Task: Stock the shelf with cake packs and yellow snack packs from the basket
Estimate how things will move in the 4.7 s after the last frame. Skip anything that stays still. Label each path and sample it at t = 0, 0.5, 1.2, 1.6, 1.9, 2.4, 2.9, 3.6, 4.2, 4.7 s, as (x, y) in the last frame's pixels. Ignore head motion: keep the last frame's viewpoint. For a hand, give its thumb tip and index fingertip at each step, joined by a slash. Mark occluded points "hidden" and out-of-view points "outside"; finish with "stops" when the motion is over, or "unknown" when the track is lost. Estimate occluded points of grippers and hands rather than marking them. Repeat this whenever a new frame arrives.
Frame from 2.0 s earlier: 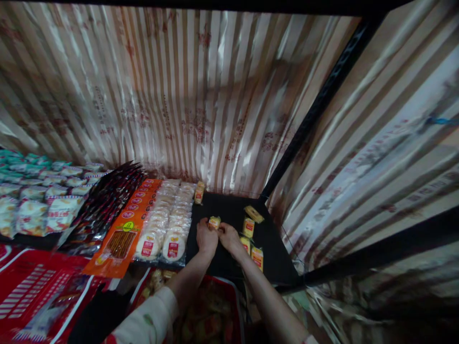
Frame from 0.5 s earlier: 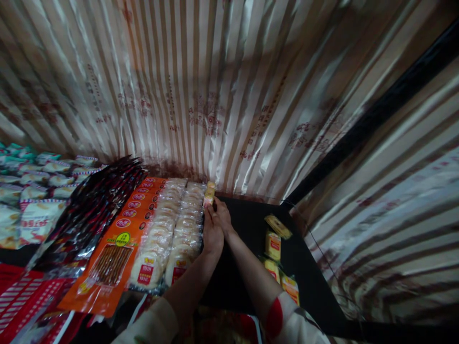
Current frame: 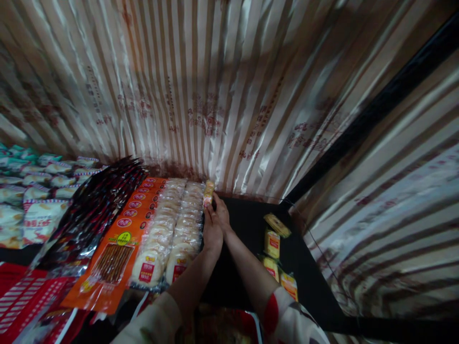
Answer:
yellow cake pack with red label: hidden hidden hidden hidden hidden hidden hidden (219, 329) (224, 245) (210, 212)
left hand: (212, 211)/(206, 206) (211, 212)/(207, 207) (224, 300)/(225, 300) outside outside outside outside/(164, 338) outside/(211, 325) (227, 275)/(218, 248) unknown
right hand: (209, 204)/(211, 194) (210, 206)/(211, 194) (225, 281)/(217, 259) outside outside outside outside outside/(216, 339) (223, 258)/(223, 254) (213, 223)/(212, 220)

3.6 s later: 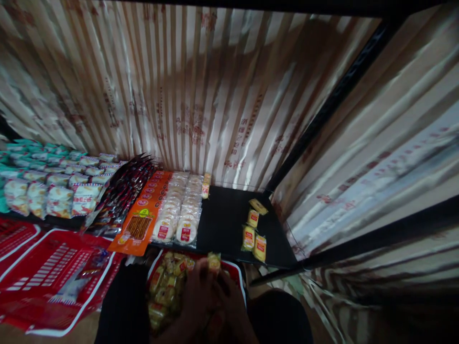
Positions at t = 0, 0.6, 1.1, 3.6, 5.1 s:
yellow cake pack with red label: (214, 262) (218, 216) (209, 196) (206, 195) (206, 195)
left hand: (209, 272)/(209, 262) (220, 233)/(214, 218) unknown
right hand: (214, 280)/(211, 271) (218, 223)/(217, 222) (211, 203)/(210, 203) (196, 276)/(194, 266) (213, 212)/(210, 209)

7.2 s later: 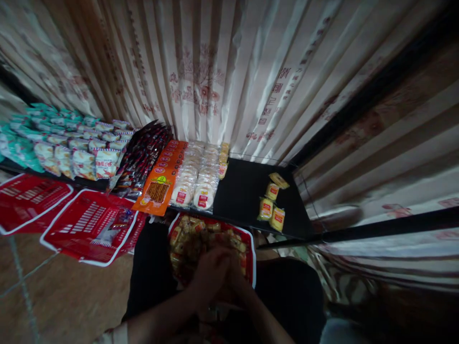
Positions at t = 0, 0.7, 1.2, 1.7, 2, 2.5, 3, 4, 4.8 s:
yellow cake pack with red label: hidden hidden hidden (228, 221) (232, 198) (227, 180) (224, 176) stops
yellow cake pack with red label: (266, 209) (266, 209) (266, 209) (266, 209) (266, 209) (266, 209) (266, 209) (266, 209) (254, 212)
right hand: (214, 253)/(208, 248) (204, 235)/(201, 226) (213, 235)/(209, 231) (232, 225)/(228, 221) (236, 202)/(234, 201) (230, 185)/(229, 184) (227, 178)/(226, 176) (236, 192)/(234, 187) (264, 215)/(258, 207)

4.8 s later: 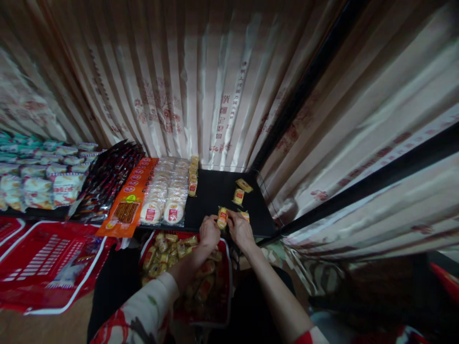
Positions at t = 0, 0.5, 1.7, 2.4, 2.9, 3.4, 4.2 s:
yellow cake pack with red label: (222, 218) (213, 220) (193, 192) stops
left hand: (214, 225)/(218, 219) (205, 216)/(213, 213) (196, 212)/(195, 197) (197, 214)/(196, 197) (200, 240)/(206, 237) unknown
right hand: (229, 219)/(225, 212) (212, 222)/(207, 216) (195, 194)/(197, 188) (194, 194)/(196, 190) (207, 226)/(204, 222) (213, 258)/(210, 252) (208, 250)/(205, 238)

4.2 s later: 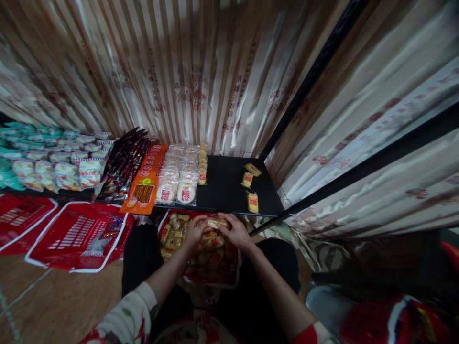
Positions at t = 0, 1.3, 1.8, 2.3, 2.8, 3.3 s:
yellow cake pack with red label: (217, 223) (217, 203) (206, 189) (203, 186) stops
left hand: (210, 221)/(207, 219) (213, 201)/(210, 198) (206, 205)/(204, 200) (208, 196)/(205, 190) (208, 197)/(207, 192) (235, 189)/(237, 184)
right hand: (220, 225)/(217, 215) (226, 196)/(222, 203) (209, 187)/(209, 187) (207, 181)/(209, 177) (218, 177)/(219, 175) (250, 180)/(252, 183)

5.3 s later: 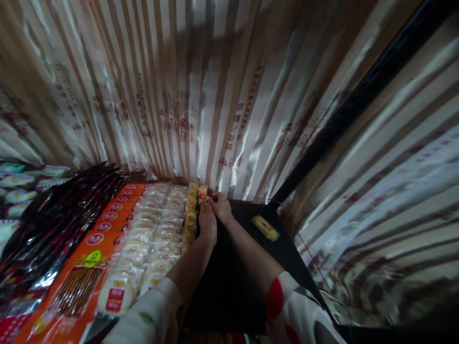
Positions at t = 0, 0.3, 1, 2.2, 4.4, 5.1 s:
yellow cake pack with red label: (265, 227) (256, 228) (232, 230) (230, 241) (202, 204) (202, 204)
right hand: (210, 199)/(212, 197) (248, 216)/(250, 210) (232, 225)/(230, 225) (225, 245)/(218, 236) (239, 233)/(236, 229) (276, 301)/(269, 296)

